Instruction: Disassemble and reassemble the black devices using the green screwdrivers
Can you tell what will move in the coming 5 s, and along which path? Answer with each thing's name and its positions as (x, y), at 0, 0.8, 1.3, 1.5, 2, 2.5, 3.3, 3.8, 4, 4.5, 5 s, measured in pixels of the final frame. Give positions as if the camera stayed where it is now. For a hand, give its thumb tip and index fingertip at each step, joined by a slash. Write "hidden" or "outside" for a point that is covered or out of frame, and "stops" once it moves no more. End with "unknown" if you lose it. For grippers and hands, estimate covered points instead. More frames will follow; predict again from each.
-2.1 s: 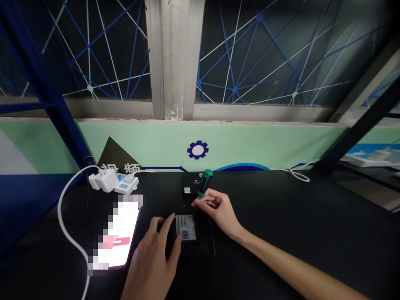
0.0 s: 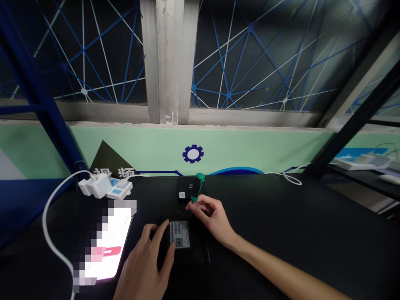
green and black screwdriver: (195, 196) (195, 197) (195, 198) (197, 198) (205, 197) (200, 208) (203, 206) (202, 206) (202, 205) (203, 212) (206, 207)
right hand: (188, 208)/(190, 210) (188, 207)/(193, 209) (190, 207)/(188, 208) (191, 206)/(189, 208) (196, 199)/(193, 203) (189, 207)/(188, 211) (192, 206)/(190, 209) (191, 205)/(188, 209) (191, 207)/(189, 209) (188, 211)/(188, 216) (192, 203)/(193, 213)

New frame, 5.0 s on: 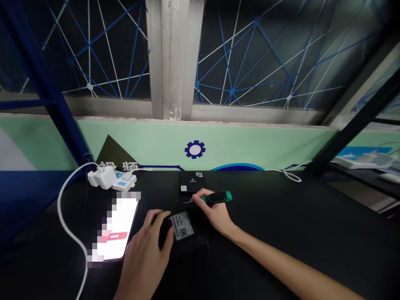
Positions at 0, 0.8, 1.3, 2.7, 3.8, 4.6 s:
green and black screwdriver: (207, 198) (208, 195) (214, 194) (199, 199) (200, 195) (201, 195)
right hand: (193, 195)/(194, 204) (195, 191)/(196, 201) (200, 188)/(201, 201) (192, 204)/(196, 209) (196, 198)/(197, 193) (197, 199)/(196, 195)

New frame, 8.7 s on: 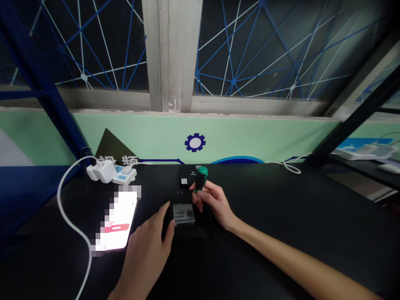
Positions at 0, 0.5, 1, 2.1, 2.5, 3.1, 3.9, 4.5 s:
right hand: (197, 190)/(191, 189) (198, 189)/(196, 185) (198, 188)/(196, 185) (197, 188)/(193, 188) (197, 190)/(194, 190) (197, 191)/(196, 188) (188, 202)/(196, 198) (194, 193)/(194, 197)

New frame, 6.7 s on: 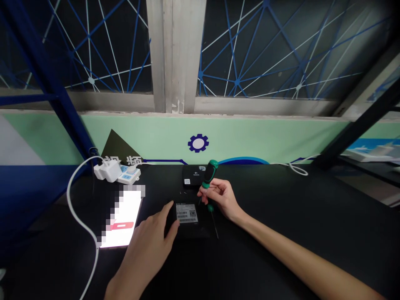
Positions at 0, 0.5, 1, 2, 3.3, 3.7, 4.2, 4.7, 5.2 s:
right hand: (201, 189)/(204, 193) (200, 193)/(205, 192) (198, 199)/(203, 198) (197, 200)/(198, 199) (196, 201)/(199, 194) (197, 197)/(203, 202) (199, 194)/(196, 200) (198, 192)/(199, 197) (199, 194)/(196, 196)

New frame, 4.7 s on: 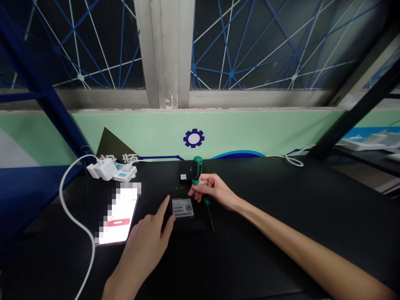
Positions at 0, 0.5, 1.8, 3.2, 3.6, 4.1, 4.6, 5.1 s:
black device with large barcode label: (183, 213) (183, 214) (184, 213) (186, 217) (188, 218) (189, 221) (189, 216) (188, 215)
green and black screwdriver: (196, 179) (194, 180) (199, 180) (216, 186) (221, 191) (218, 198) stops
left hand: (170, 215)/(167, 196) (170, 215)/(167, 197) (170, 216)/(167, 197) (169, 214)/(168, 198) (169, 213)/(171, 198) (157, 215)/(178, 195) (173, 199)/(176, 198) (179, 195)/(178, 196)
right hand: (192, 186)/(194, 191) (193, 188)/(191, 191) (203, 171)/(199, 183) (206, 170)/(210, 174) (210, 174)/(211, 171) (209, 174)/(212, 177) (195, 186)/(209, 190) (197, 178)/(209, 188)

